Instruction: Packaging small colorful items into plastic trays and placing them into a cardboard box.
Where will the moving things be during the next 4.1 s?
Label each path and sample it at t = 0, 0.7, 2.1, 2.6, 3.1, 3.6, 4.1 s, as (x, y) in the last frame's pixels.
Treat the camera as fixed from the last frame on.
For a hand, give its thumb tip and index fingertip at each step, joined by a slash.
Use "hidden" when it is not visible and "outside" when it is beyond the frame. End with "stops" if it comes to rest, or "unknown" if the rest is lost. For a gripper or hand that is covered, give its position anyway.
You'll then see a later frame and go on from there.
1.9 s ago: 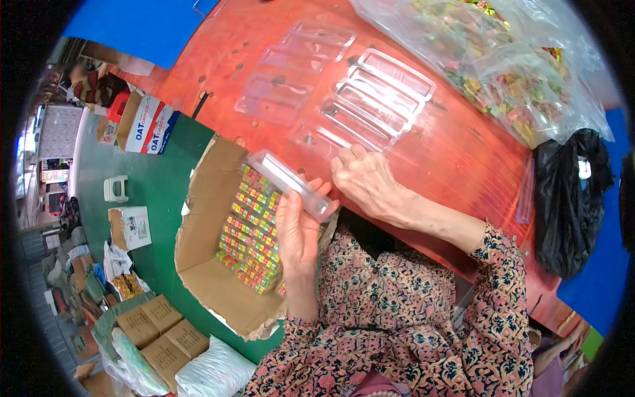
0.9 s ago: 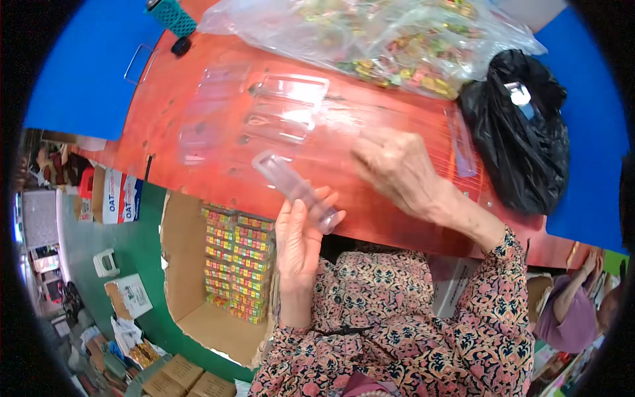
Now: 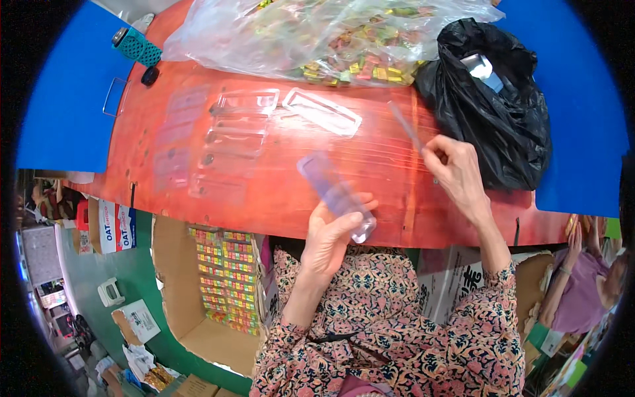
stack of clear plastic trays: (335, 196) (296, 205) (282, 216) (277, 210) (276, 214) (280, 215) (266, 227)
clear plastic tray: (410, 132) (319, 205) (320, 133) stops
left hand: (356, 210)/(351, 185) (322, 213)/(317, 191) (309, 212)/(306, 201) (310, 212)/(303, 191) (305, 212)/(296, 199) (307, 211)/(301, 197) (279, 229)/(285, 205)
right hand: (431, 149)/(437, 150) (337, 213)/(338, 214) (328, 185)/(333, 184) (324, 223)/(322, 224) (331, 188)/(337, 188) (326, 223)/(323, 214) (320, 207)/(331, 202)

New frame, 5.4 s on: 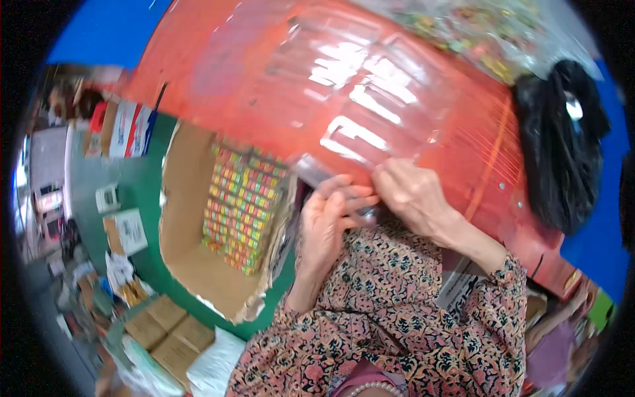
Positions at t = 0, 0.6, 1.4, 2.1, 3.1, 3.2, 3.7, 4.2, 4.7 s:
stack of clear plastic trays: (335, 189) (365, 177) (496, 115) (495, 110) stops
clear plastic tray: (357, 147) (370, 146) stops
large clear bag of candies: (481, 30) (481, 30) (481, 30) outside outside (440, 0) outside outside (441, 0)
left hand: (336, 191)/(349, 177) (379, 192)/(384, 160) (437, 145)/(429, 90) (438, 100)/(432, 40) outside (435, 8)/outside (458, 33)/outside (455, 25)/outside outside
right hand: (386, 187)/(386, 180) (406, 211)/(408, 197) (486, 139)/(496, 118) (470, 35)/(475, 10) outside outside unknown

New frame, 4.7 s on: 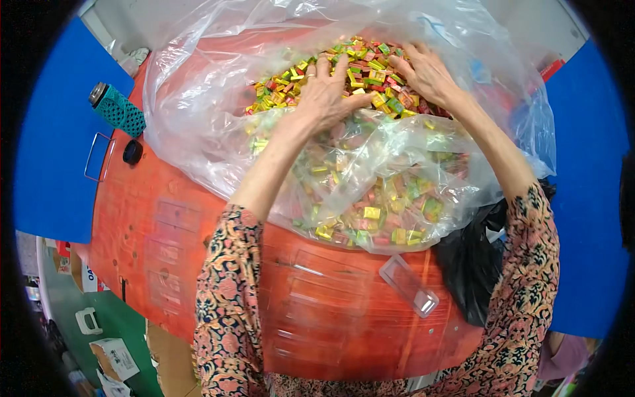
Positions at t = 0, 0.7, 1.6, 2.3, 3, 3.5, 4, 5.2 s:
handful of wrapped candies: hidden (316, 69) (288, 102) (263, 255) (226, 340) (305, 382) (305, 382) (305, 376)
yellow wrapped candy: hidden hidden hidden hidden (376, 283) (377, 308) (377, 308) (361, 309)
yellow wrapped candy: hidden hidden hidden hidden (411, 315) (404, 322) (399, 327) (399, 327)
left hand: (362, 93)/(344, 64) (294, 50)/(330, 51) (256, 82)/(288, 75) (238, 220)/(261, 221) (204, 318)/(219, 321) (282, 359)/(302, 368) (287, 360)/(303, 367) (286, 355)/(302, 361)
right hand: (391, 60)/(398, 56) (317, 45)/(312, 57) (354, 93)/(353, 71) (359, 65)/(357, 55) (381, 265)/(377, 260) (390, 298)/(388, 289) (335, 254)/(336, 243) (367, 310)/(367, 297)

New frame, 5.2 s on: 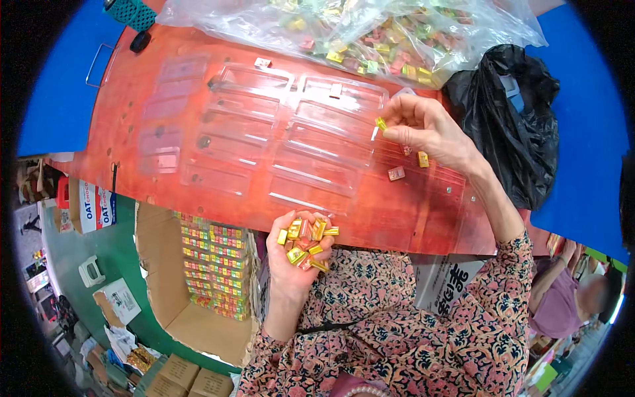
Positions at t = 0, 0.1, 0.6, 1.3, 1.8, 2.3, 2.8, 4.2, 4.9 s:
red wrapped candy: (263, 63) (263, 63) (263, 63) (263, 63) (265, 59) (335, 72) (327, 78) hidden (332, 86)
yellow wrapped candy: (381, 124) (380, 120) (362, 89) (348, 95) (353, 91) stops
right hand: (387, 134)/(385, 125) (383, 123)/(373, 113) (361, 93)/(368, 85) (348, 84)/(345, 77) (265, 55)/(257, 53) (339, 83)/(333, 67) (325, 64)/(333, 73) (343, 89)/(343, 83) (367, 96)/(370, 91)

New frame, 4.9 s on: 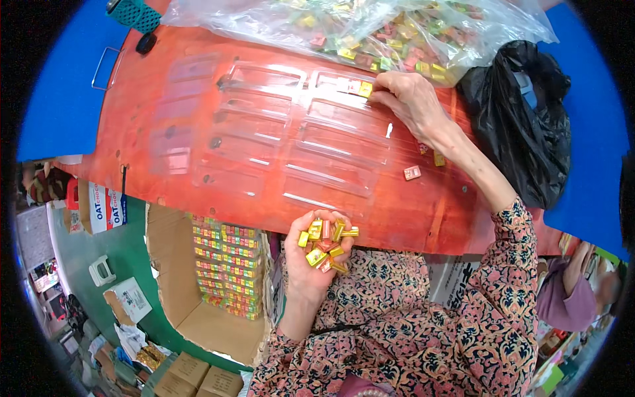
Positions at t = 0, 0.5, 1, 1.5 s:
red wrapped candy: (423, 148) (419, 147) (382, 91) (381, 90)
right hand: (378, 95)/(380, 90) (421, 153)/(416, 135) (376, 99)/(383, 79) (385, 94)/(388, 90)

